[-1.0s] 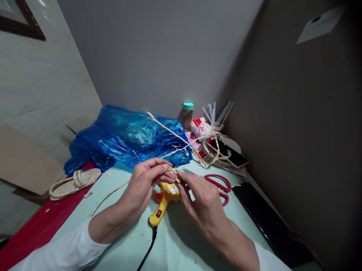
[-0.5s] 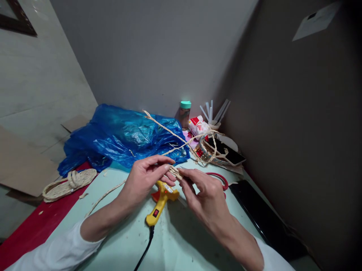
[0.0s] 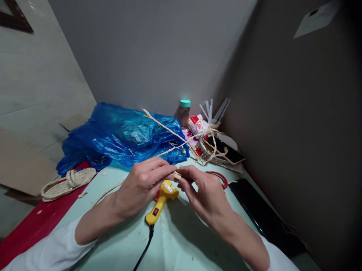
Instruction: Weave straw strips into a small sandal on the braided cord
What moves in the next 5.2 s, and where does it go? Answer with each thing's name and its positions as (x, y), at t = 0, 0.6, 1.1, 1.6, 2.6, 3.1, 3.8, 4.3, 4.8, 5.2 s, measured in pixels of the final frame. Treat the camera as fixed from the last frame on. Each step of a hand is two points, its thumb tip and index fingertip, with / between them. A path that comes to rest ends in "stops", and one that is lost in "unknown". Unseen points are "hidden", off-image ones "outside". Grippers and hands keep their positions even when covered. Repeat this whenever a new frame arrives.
small woven straw piece: (176, 175) (176, 174) (174, 174) (173, 175) (161, 150) (173, 167) (180, 181) (187, 177) (186, 171) (176, 179)
red-handled scissors: (216, 179) (216, 179) (216, 179) (216, 179) (201, 173) (196, 195) (199, 203) (205, 199) (200, 181) (202, 181)
left hand: (173, 175)/(179, 170) (169, 177)/(177, 172) (163, 181)/(181, 174) (166, 181)/(175, 184) (160, 153)/(160, 160) (173, 168)/(176, 173) (184, 181)/(183, 188) (191, 179)/(189, 184) (189, 171)/(190, 177) (175, 176)/(181, 186)
right hand: (180, 178)/(175, 176) (178, 178)/(174, 175) (175, 184)/(176, 180) (181, 182)/(178, 182) (204, 183)/(202, 170) (186, 197)/(187, 187) (194, 209)/(198, 216) (195, 193)/(203, 206) (204, 184)/(206, 183) (192, 182)/(189, 174)

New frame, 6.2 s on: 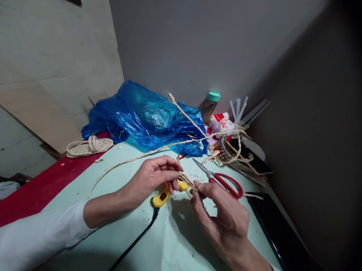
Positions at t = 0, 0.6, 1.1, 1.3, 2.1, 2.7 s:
small woven straw piece: (187, 181) (181, 185) (183, 191) (182, 193) (150, 136) (151, 143)
yellow hot glue gun: (169, 191) (169, 191) (169, 191) (169, 191) (171, 180) (207, 172)
left hand: (181, 172)/(182, 171) (181, 175)/(181, 176) (181, 177)/(180, 180) (182, 181)/(181, 183) (151, 134)/(150, 135) (149, 137)/(153, 140)
right hand: (197, 195)/(193, 192) (191, 204)/(185, 194) (197, 194)/(193, 191) (200, 187)/(196, 187) (167, 192)/(162, 194) (204, 193)/(209, 184)

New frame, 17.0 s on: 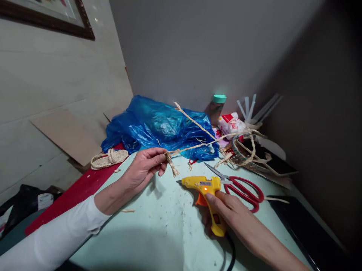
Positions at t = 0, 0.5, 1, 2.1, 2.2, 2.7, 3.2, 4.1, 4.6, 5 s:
small woven straw piece: (171, 161) (201, 174) (204, 182) (201, 190) (200, 192) (199, 190) (200, 188) stops
left hand: (170, 155)/(170, 154) (198, 167)/(197, 164) (196, 175)/(196, 172) (198, 185)/(196, 183) (197, 185)/(197, 185) (193, 182)/(195, 183) (194, 182)/(195, 180) (198, 182)/(198, 183) stops
right hand: (204, 191)/(206, 213) (209, 198)/(214, 192) (214, 196)/(213, 194) (213, 197)/(212, 172) (212, 197)/(206, 184) (212, 200)/(205, 191) (215, 197)/(207, 192) (204, 197)/(203, 190) (211, 192)/(205, 188) (209, 193)/(205, 195)

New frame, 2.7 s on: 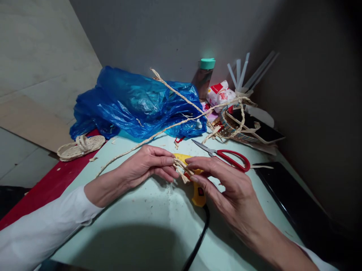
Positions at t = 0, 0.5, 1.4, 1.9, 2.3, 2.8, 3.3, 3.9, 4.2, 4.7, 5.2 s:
small woven straw piece: (182, 169) (183, 166) (182, 165) (182, 165) (183, 164) (206, 151) (220, 157) (207, 153) (204, 153) (214, 143) (201, 160)
left hand: (176, 161)/(179, 162) (177, 160)/(178, 159) (181, 160)/(181, 162) (181, 164)/(182, 163) (181, 162)/(182, 163) (212, 158)/(215, 156) (196, 122)/(191, 118) (212, 155)/(215, 160) (208, 155)/(211, 158) (204, 143)/(207, 133) (202, 162)/(207, 159)
right hand: (195, 177)/(187, 169) (199, 174)/(190, 169) (188, 175)/(188, 168) (196, 169)/(190, 165) (194, 170)/(190, 173) (204, 160)/(204, 167) (227, 161)/(211, 167) (211, 158)/(196, 158) (203, 161)/(192, 162) (221, 153)/(214, 150) (207, 166)/(202, 167)

